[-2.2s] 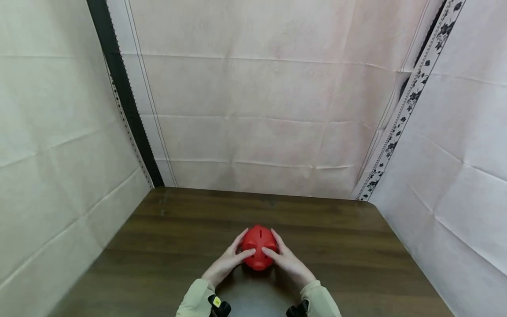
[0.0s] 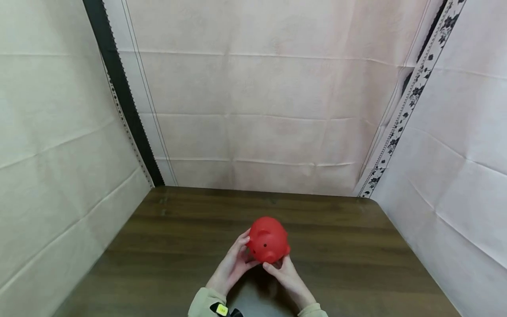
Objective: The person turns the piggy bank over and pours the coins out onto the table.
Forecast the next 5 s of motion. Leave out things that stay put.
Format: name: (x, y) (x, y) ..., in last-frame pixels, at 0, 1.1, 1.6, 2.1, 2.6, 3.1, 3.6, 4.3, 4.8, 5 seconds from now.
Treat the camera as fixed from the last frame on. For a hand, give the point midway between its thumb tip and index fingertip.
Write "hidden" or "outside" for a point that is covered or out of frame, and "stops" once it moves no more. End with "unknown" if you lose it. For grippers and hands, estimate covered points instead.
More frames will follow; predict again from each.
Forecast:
red piggy bank: (268, 240) (272, 243) (270, 245) (262, 251) (266, 249) (264, 250) (265, 250) (270, 263) stops
black round stopper: hidden (280, 228) (275, 231) (264, 237) (271, 238) (269, 237) (271, 239) (275, 252) (278, 250) (278, 247)
left hand: (250, 233) (256, 246) (257, 244) (255, 245) (261, 244) (261, 245) (264, 246) (267, 253) stops
right hand: (266, 251) (284, 243) (278, 247) (271, 249) (272, 243) (266, 240) (270, 240) (272, 253) (275, 251) (276, 246)

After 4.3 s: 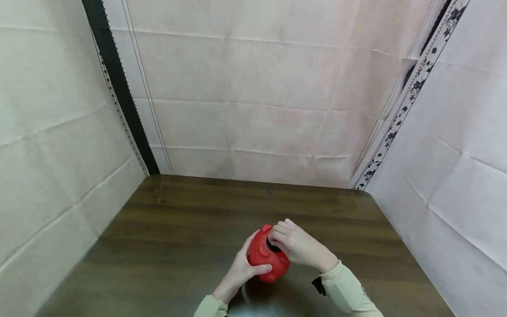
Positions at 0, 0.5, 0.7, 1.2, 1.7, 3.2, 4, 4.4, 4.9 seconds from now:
red piggy bank: (267, 254) (269, 254) (268, 252) (265, 249) (258, 243) (264, 247) (267, 230) (257, 222) (257, 224)
black round stopper: (273, 244) (276, 243) (276, 240) (288, 231) (301, 235) hidden hidden (310, 249) (310, 249)
left hand: (264, 245) (266, 244) (264, 243) (260, 241) (252, 236) (259, 240) (262, 249) (253, 227) (243, 220)
right hand: (269, 245) (272, 243) (273, 238) (285, 230) (300, 232) (256, 233) (269, 216) stops

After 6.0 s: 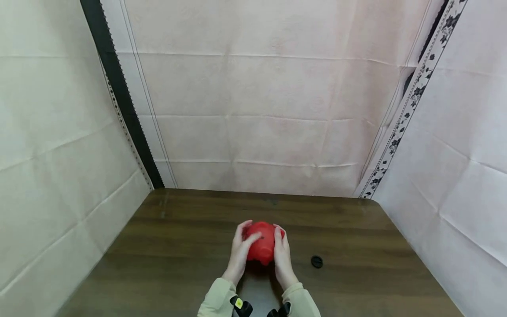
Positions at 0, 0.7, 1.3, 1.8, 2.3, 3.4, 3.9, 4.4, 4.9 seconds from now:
red piggy bank: (262, 242) (262, 226) (259, 225) (258, 223) (261, 205) (263, 220) (265, 214) (261, 220) (266, 209)
left hand: (253, 225) (254, 229) (249, 224) (249, 222) (250, 214) (254, 218) (256, 215) (252, 221) (256, 213)
right hand: (274, 226) (269, 215) (263, 214) (262, 215) (268, 207) (270, 209) (272, 206) unknown

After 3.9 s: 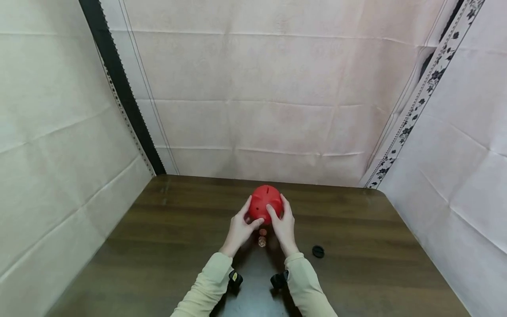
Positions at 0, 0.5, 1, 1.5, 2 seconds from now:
red piggy bank: (265, 205) (261, 211) (267, 200) (274, 199) (288, 211)
left hand: (256, 206) (252, 212) (256, 204) (262, 208) (271, 219)

